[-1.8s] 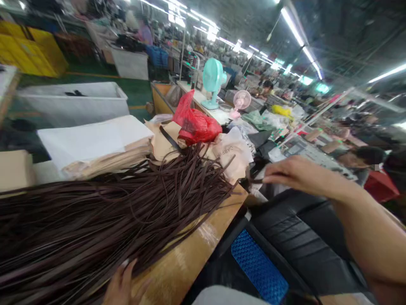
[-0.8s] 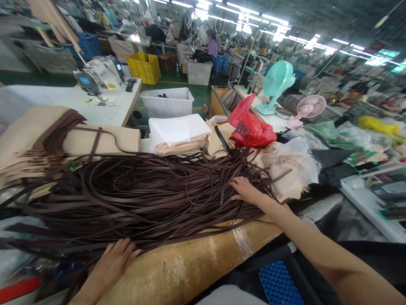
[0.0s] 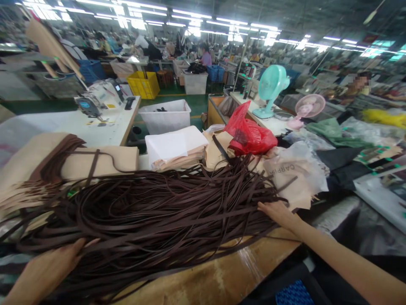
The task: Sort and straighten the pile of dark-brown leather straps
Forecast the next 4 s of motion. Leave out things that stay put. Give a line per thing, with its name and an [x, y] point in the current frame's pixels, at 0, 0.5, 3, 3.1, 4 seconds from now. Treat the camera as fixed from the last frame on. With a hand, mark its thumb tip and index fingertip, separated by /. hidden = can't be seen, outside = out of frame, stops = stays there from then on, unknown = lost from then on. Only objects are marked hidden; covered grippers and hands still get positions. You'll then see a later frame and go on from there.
pile of dark-brown leather straps: [159, 219] [160, 215] [151, 216] [147, 218] [168, 202]
right hand: [259, 209]/[261, 209] [204, 191]/[206, 175] [226, 204]/[225, 199] [189, 213]/[194, 189] [184, 190]/[186, 185]

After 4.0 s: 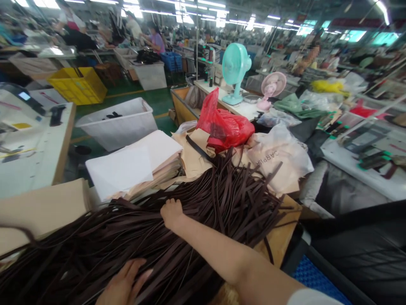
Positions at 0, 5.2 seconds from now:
pile of dark-brown leather straps: [146, 246] [122, 297]
left hand: [145, 271]/[146, 263] outside/[185, 304]
right hand: [165, 218]/[167, 209] [267, 218]/[268, 213]

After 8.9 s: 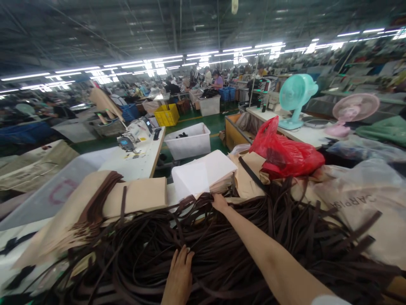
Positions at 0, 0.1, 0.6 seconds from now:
small bunch of dark-brown leather straps: [200, 202] [198, 202] [192, 231]
left hand: [182, 270]/[193, 252] [189, 264]/[196, 251] [198, 234]/[208, 231]
right hand: [209, 202]/[210, 198] [209, 204]/[207, 200] [204, 238]/[201, 238]

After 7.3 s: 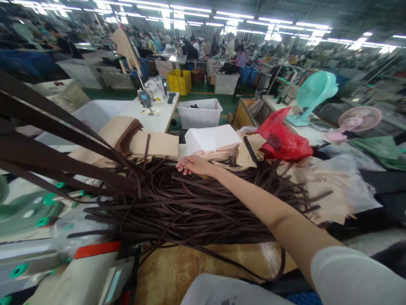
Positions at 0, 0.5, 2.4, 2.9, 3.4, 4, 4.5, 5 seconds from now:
pile of dark-brown leather straps: [200, 206] [200, 206] [200, 206] [200, 206] [200, 206] [200, 206] [207, 201] [202, 197]
small bunch of dark-brown leather straps: hidden [189, 158] [192, 207] [180, 204] [181, 209] [203, 210] [223, 202] hidden
right hand: [174, 160]/[175, 167] [202, 193]/[191, 183] unknown

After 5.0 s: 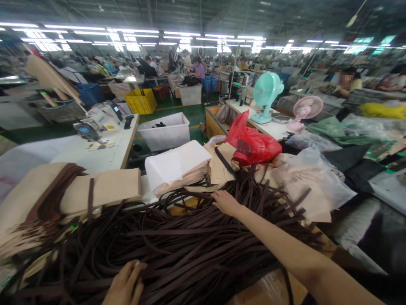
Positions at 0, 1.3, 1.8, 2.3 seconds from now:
pile of dark-brown leather straps: [174, 250] [175, 248] [180, 237] [180, 237]
right hand: [218, 204]/[215, 198] [274, 222]/[276, 224] [195, 193]/[195, 187] [189, 193]/[189, 190]

